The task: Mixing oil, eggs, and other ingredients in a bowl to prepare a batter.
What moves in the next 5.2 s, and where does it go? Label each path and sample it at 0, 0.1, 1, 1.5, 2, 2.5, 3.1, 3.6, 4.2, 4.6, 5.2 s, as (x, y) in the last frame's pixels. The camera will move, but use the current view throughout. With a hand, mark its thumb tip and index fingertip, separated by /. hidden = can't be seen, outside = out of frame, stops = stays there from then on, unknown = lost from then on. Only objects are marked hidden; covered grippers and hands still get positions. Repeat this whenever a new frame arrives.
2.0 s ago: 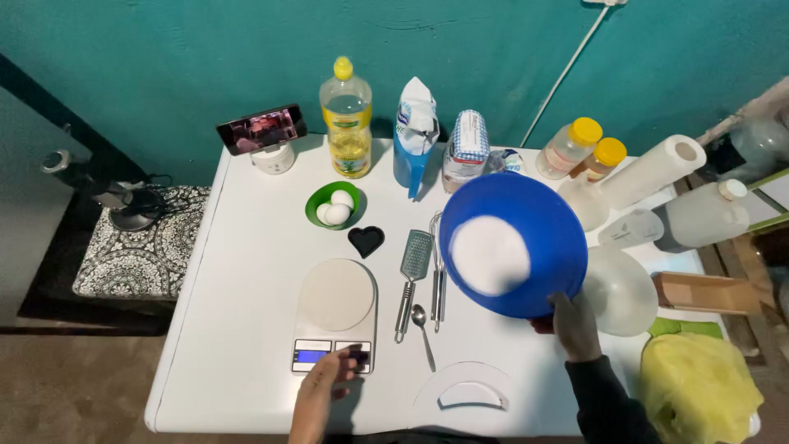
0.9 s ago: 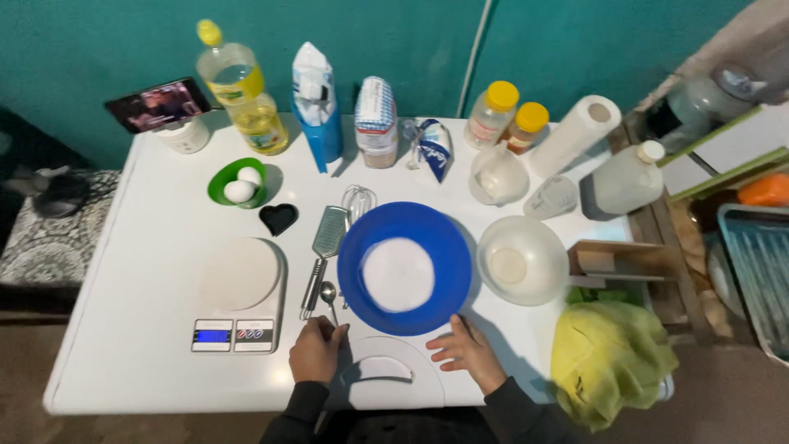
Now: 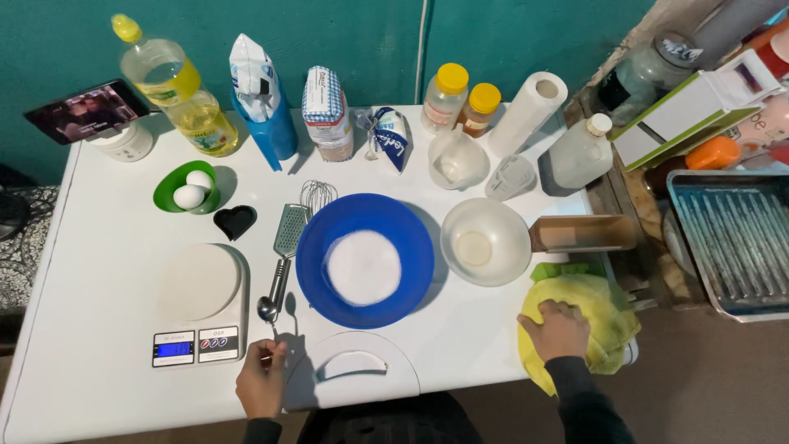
blue mixing bowl: (365, 260) (365, 260) (365, 260) (365, 260) (365, 260) (365, 260) (365, 260) (365, 260) (370, 266) (372, 267) (346, 267)
metal spoon: (272, 327) (270, 332) (543, 340) (534, 330) (470, 344) (293, 352) (270, 334) (271, 340) (271, 340) (273, 346) (274, 356)
yellow cloth: (579, 326) (583, 328) (579, 330) (572, 329) (547, 335) (574, 313) (552, 304) stops
digital kitchen scale: (200, 303) (200, 303) (200, 303) (200, 303) (200, 303) (200, 303) (200, 303) (192, 309) (152, 316) stops
metal hand grater: (286, 253) (286, 253) (286, 253) (286, 253) (286, 253) (286, 253) (286, 253) (286, 253) (286, 253) (282, 253) (265, 259)
wire whisk: (317, 199) (317, 199) (317, 199) (317, 199) (317, 199) (317, 199) (317, 199) (317, 199) (317, 199) (298, 228) (281, 221)
left hand: (282, 344)/(276, 349) (283, 349)/(277, 352) (531, 361)/(526, 352) (529, 345)/(519, 340) (457, 361)/(448, 362) (295, 381)/(290, 382) (274, 356)/(249, 368) (242, 342)/(158, 330) (238, 323)/(193, 297) (310, 286)/(308, 257) (281, 291)/(279, 266)
right hand: (528, 317)/(543, 314) (534, 317)/(547, 317) (542, 325)/(542, 321) (531, 326)/(526, 325) (540, 321)/(569, 305) (570, 332)/(585, 315) (488, 284)/(498, 270) (450, 290)/(459, 276) (418, 292)/(422, 292) (423, 291)/(423, 286) (419, 253)/(417, 264)

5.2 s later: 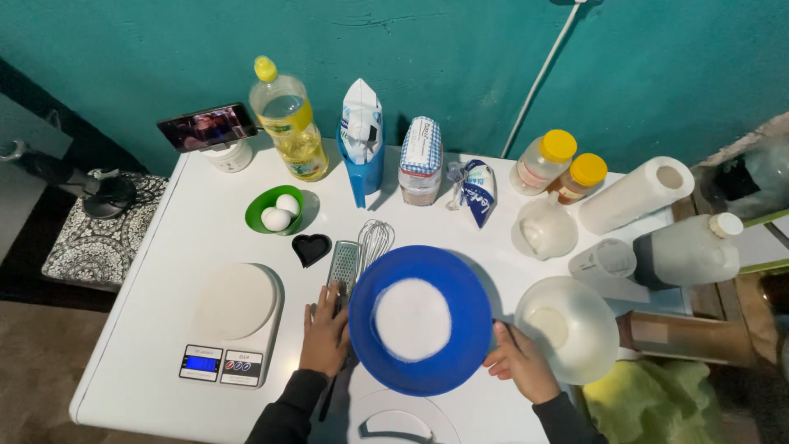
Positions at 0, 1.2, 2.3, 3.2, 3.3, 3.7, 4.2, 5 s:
blue mixing bowl: (420, 319) (451, 286) (456, 274) stops
wire whisk: (366, 259) (363, 277) stops
translucent measuring cup: (603, 261) (604, 242) outside (448, 377) (447, 384) (392, 367) (391, 349) (391, 349)
cooking oil bottle with yellow label: (290, 125) (290, 125) (290, 125) (290, 125) (290, 125) (290, 125) (290, 125) (245, 141)
small clear bottle cap: (264, 65) (264, 65) (264, 65) (264, 65) (264, 65) (264, 65) (264, 65) (188, 135)
left hand: (351, 326)/(353, 300) (379, 281)/(379, 272) (393, 399)/(414, 360) (411, 424)/(410, 374) (420, 438)/(411, 371) (371, 399)/(354, 355) (310, 260)/(297, 239) (291, 162)/(235, 119)
right hand: (499, 323)/(491, 329) (660, 250)/(668, 232) outside/(478, 409) (477, 392)/(481, 323) (451, 413)/(468, 329) (382, 389)/(405, 338) (394, 387)/(427, 332) (433, 354)/(467, 311)

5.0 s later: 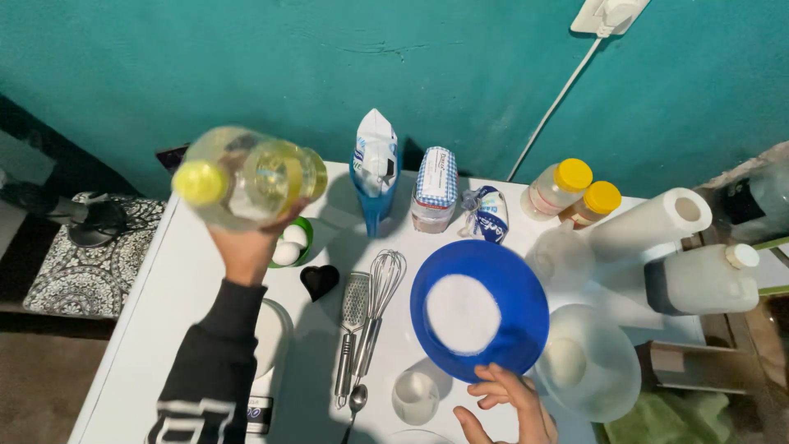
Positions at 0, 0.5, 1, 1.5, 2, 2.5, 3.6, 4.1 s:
translucent measuring cup: (415, 396) (415, 396) (415, 396) (415, 396) (415, 396) (408, 409) (561, 428) (564, 430)
cooking oil bottle with yellow label: (250, 179) outside outside outside outside outside outside outside
small clear bottle cap: (195, 183) outside outside outside outside stops
left hand: (305, 205)/(242, 160) outside outside outside outside (420, 422)/(391, 379) outside/(503, 376) outside/(502, 368)
right hand: (459, 405)/(496, 361) outside outside outside/(514, 426) outside outside outside outside

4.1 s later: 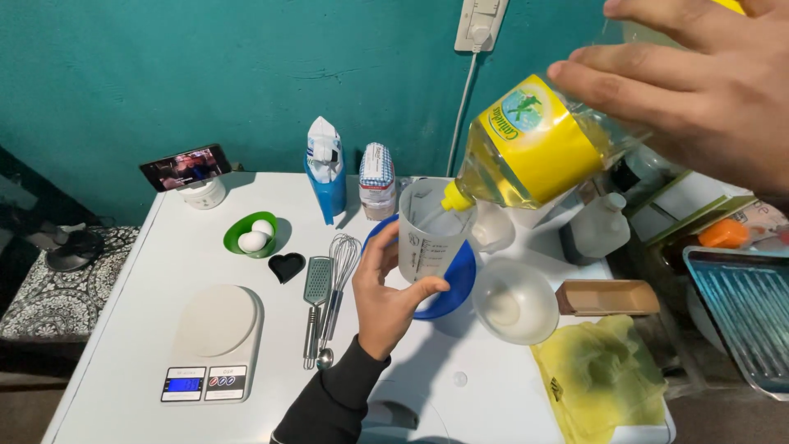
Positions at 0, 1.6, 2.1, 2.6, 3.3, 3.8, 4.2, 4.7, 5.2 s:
translucent measuring cup: (434, 232) (429, 242) (426, 241) (430, 244) (433, 249) (447, 259) (467, 260) (429, 290) (386, 313)
cooking oil bottle with yellow label: (592, 113) (594, 110) (590, 115) (586, 122) (593, 138) (629, 190) (576, 231) (631, 204) (572, 223)
left hand: (452, 284)/(406, 222) (447, 295)/(405, 230) (445, 294)/(403, 229) (447, 297)/(405, 231) (449, 301)/(409, 235) (458, 314)/(417, 246) (471, 317)/(429, 250) (440, 338)/(404, 283) (403, 356)/(367, 312)
right hand: (639, 105)/(565, 67) (618, 83)/(576, 51) unknown

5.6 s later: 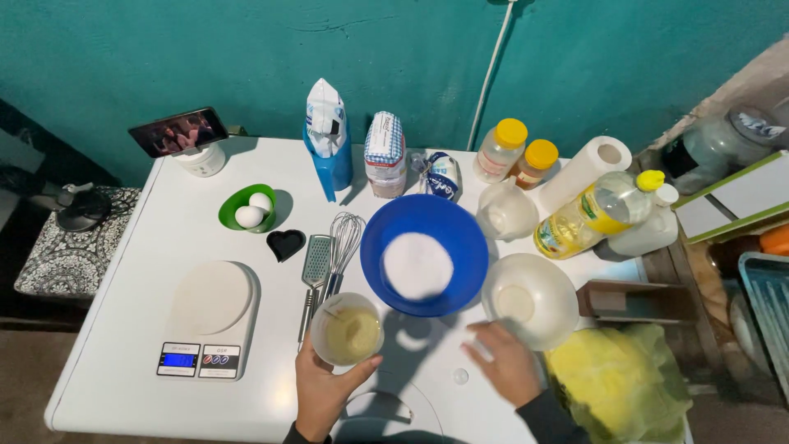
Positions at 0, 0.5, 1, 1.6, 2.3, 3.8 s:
translucent measuring cup: (346, 329) (343, 319) (346, 310) (344, 301) (345, 299) (329, 298)
small clear bottle cap: (460, 375) (526, 296) (654, 182) stops
left hand: (378, 360)/(347, 312) (372, 351)/(342, 303) (374, 337)/(343, 293) (372, 329)/(342, 286) (372, 328)/(342, 285) (333, 322)/(312, 280)
right hand: (467, 349)/(471, 332) (529, 304)/(538, 290) (656, 184)/(673, 169) (647, 186)/(671, 181) (636, 195)/(665, 173) (460, 310)/(464, 294)

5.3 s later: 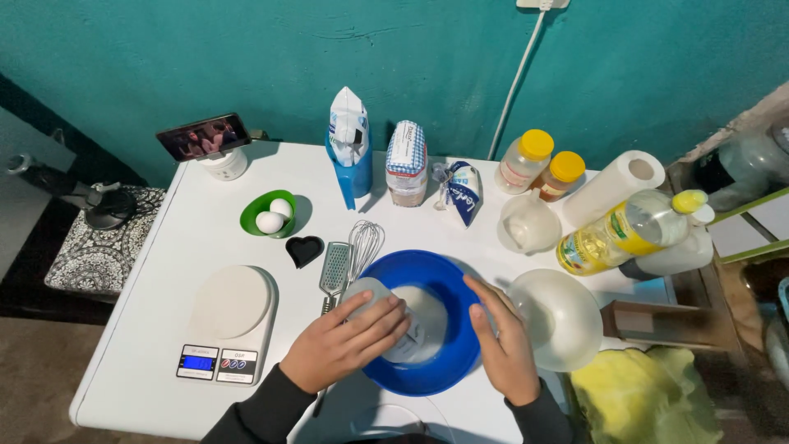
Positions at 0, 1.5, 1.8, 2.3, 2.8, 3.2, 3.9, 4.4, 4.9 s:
translucent measuring cup: (388, 321) (404, 312) stops
left hand: (377, 332)/(406, 312) (399, 322)/(432, 305) stops
right hand: (472, 305)/(471, 278) (468, 319)/(428, 282) stops

